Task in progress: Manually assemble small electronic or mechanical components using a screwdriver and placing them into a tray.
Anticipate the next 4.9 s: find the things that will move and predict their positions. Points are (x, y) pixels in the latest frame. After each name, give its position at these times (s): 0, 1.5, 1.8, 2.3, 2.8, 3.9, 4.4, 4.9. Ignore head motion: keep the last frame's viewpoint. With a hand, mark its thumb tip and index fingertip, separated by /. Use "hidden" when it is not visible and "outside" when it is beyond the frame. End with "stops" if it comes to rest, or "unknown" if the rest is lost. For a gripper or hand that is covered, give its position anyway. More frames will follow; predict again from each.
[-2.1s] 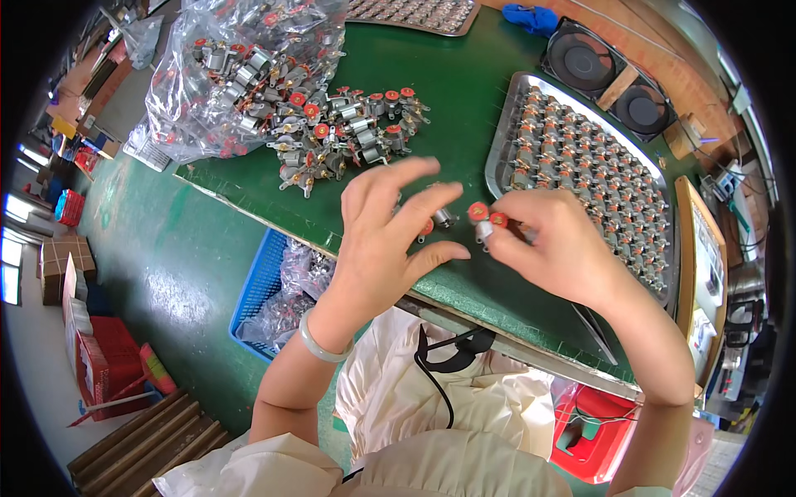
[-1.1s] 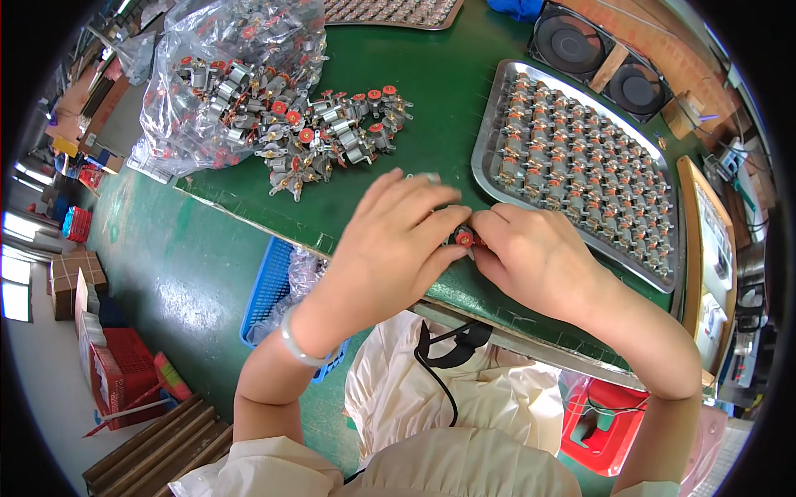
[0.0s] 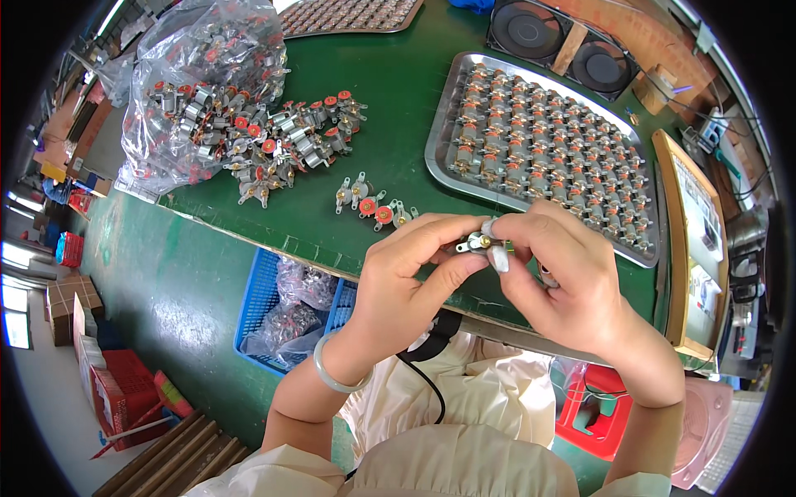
orange-handled screwdriver: (547, 276) (590, 238) (594, 240) (586, 239) (608, 247) (564, 289) (565, 283) (555, 285)
metal component with red cap: (480, 242) (512, 234) (521, 238) (521, 228) (515, 221) (506, 210) (508, 207) (502, 210)
small brass rectangular clip: hidden (530, 233) (534, 240) (528, 232) (523, 230) (512, 232) stops
left hand: (478, 263)/(479, 225) (494, 242)/(493, 224) (507, 242)/(504, 226) (513, 224)/(508, 212) (510, 232)/(501, 210) (489, 219)/(490, 183) (494, 217)/(489, 181) (496, 226)/(482, 180)
right hand: (510, 254)/(506, 236) (553, 243)/(552, 183) (555, 246)/(548, 193) (545, 235)/(543, 186) (580, 230)/(586, 185) (557, 307)/(582, 274) (559, 301)/(581, 269) (585, 281)/(555, 272)

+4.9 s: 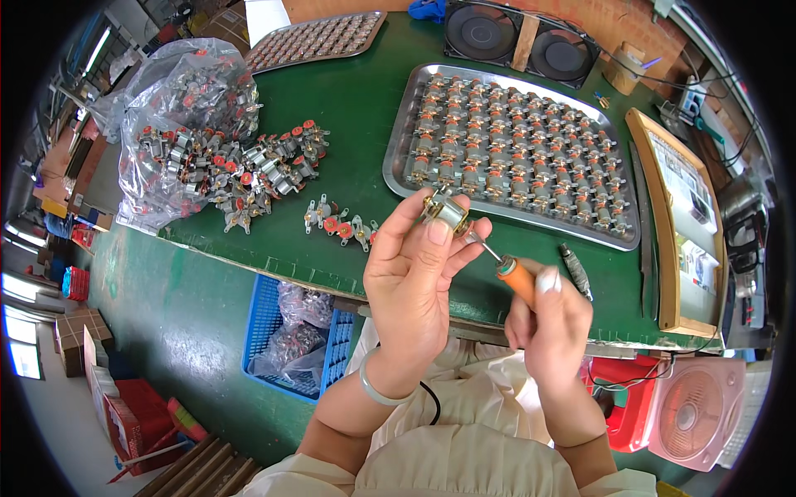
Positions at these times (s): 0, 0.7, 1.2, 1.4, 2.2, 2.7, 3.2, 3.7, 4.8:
orange-handled screwdriver: (517, 278) (519, 279) (513, 294) (575, 273) (545, 225) (551, 223) (544, 217) (545, 228) (589, 263)
metal component with red cap: (446, 211) (447, 221) (450, 226) (463, 236) (496, 274) (502, 269) (502, 268) (501, 271) (515, 266)
small brass rectangular clip: (464, 229) (464, 235) (478, 234) stops
left hand: (439, 227)/(427, 186) (431, 234)/(424, 192) (437, 239)/(427, 197) (450, 246)/(448, 204) (489, 286)/(497, 259) (498, 284)/(500, 257) (500, 283)/(502, 255) (497, 286)/(502, 259) (494, 247)/(513, 235)
right hand: (547, 271)/(516, 266) (545, 283)/(538, 274) (533, 266)/(506, 297) (582, 270)/(584, 249) (547, 224)/(556, 164) (557, 215)/(557, 161) (560, 202)/(551, 151) (545, 206)/(557, 206) (554, 255)/(544, 244)

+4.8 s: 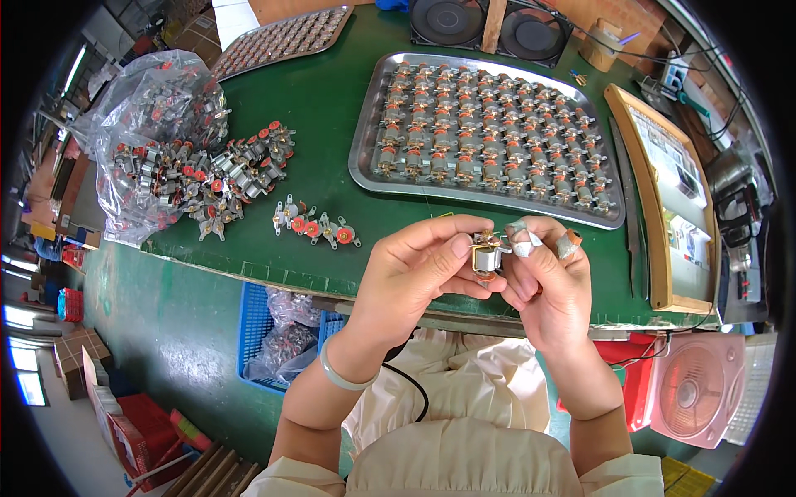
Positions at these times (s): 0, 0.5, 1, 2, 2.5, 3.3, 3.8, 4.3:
orange-handled screwdriver: (566, 245) (544, 291) (552, 264) (553, 280) (553, 287) (552, 291) (557, 194) hidden
metal component with red cap: (486, 253) (499, 245) (498, 240) (464, 213) (486, 219) (487, 224) (526, 162) (584, 102)
metal tweezers: hidden hidden hidden (501, 263) (517, 245) (509, 273) (533, 280) (533, 280)
left hand: (462, 235)/(483, 221) (481, 242)/(485, 229) (480, 247)/(473, 238) (443, 214)/(452, 206) (470, 229)/(470, 214) (479, 253)/(468, 207) (490, 255)/(451, 178) (331, 239)/(332, 217)
right hand: (528, 239)/(517, 227) (492, 279)/(505, 251) (509, 267)/(492, 252) (520, 281)/(531, 255) (530, 266)/(531, 240) (534, 295)/(526, 274) (567, 183)/(564, 169) (596, 105)/(588, 100)

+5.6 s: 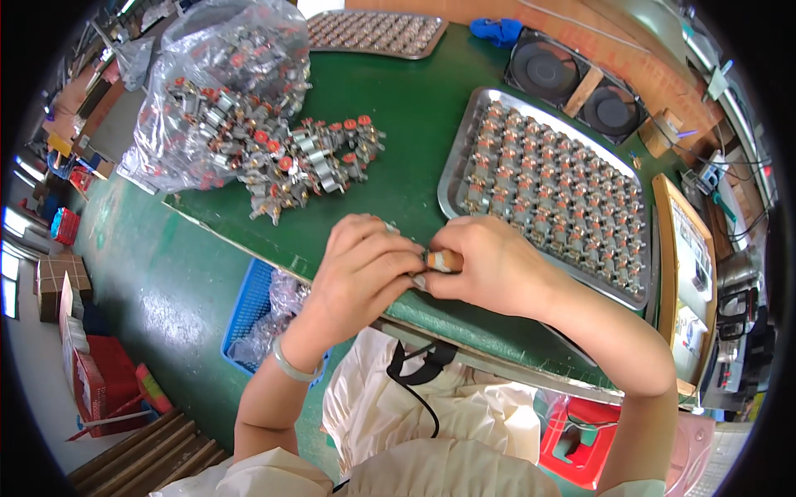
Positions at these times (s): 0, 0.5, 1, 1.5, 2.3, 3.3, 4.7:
orange-handled screwdriver: (444, 261) (447, 278) (467, 282) (474, 289) (523, 269) (529, 286) (517, 304)
metal component with red cap: (420, 263) (421, 240) (460, 249) (488, 273) (519, 272) (522, 281) (475, 244)
left hand: (408, 278)/(414, 265) (422, 268)/(414, 226) (443, 263)/(443, 230) (460, 270)/(466, 247) (475, 273)/(491, 249) (482, 280)/(500, 256) (443, 239)/(447, 219)
right hand: (434, 281)/(451, 260) (436, 263)/(441, 224) (470, 266)/(483, 250) (484, 278)/(501, 261) (509, 289)/(521, 276) (518, 296)/(533, 277) (520, 298)/(510, 253)

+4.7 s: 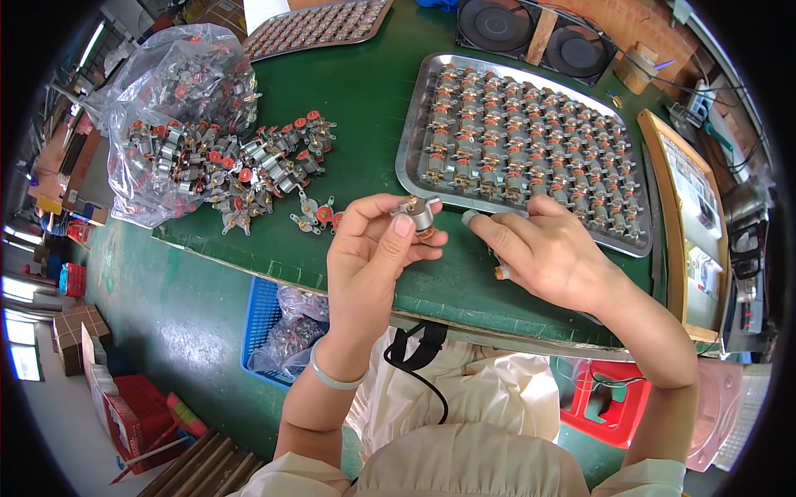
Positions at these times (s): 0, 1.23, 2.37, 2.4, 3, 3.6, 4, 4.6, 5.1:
orange-handled screwdriver: (502, 271) (545, 216) (597, 274) (600, 279) (563, 301) (562, 291) (564, 277) (543, 278) (537, 283)
metal component with red cap: (419, 216) (476, 230) (479, 233) (480, 233) (485, 231) (502, 216) (512, 210) (495, 207) (502, 240)
left hand: (402, 217)/(405, 195) (462, 225)/(460, 209) (474, 240)/(464, 203) (476, 240)/(466, 200) (474, 235)/(470, 192) (491, 222)/(487, 185) (502, 218)/(494, 180) (488, 218)/(473, 173) unknown
right hand: (506, 263)/(483, 217) (506, 230)/(496, 181) (590, 247)/(578, 232) (596, 253)/(582, 240) (554, 316)/(558, 270) (553, 299)/(568, 269) (573, 285)/(563, 254) (572, 264)/(526, 273) (568, 251)/(528, 286)

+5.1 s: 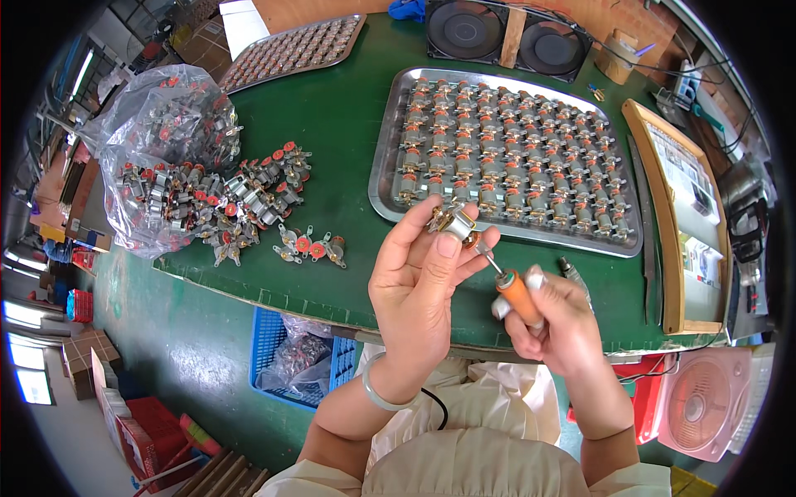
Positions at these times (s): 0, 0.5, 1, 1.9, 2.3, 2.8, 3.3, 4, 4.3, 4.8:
orange-handled screwdriver: (516, 296) (570, 241) (541, 221) (540, 222) (538, 222) (536, 230) (537, 226) (580, 248) (586, 284) (593, 279)
metal component with red cap: (475, 256) (486, 278) (494, 280) (492, 276) (492, 278) (493, 277) (490, 276) (493, 272) (509, 273) (516, 282)
right hand: (546, 261)/(508, 298) (562, 259)/(577, 190) (543, 229)/(551, 158) (554, 227)/(551, 165) (556, 228)/(544, 169) (541, 220)/(543, 161) (548, 220)/(543, 164) (580, 225)/(587, 213) (547, 282)/(540, 263) (557, 268)/(551, 255)

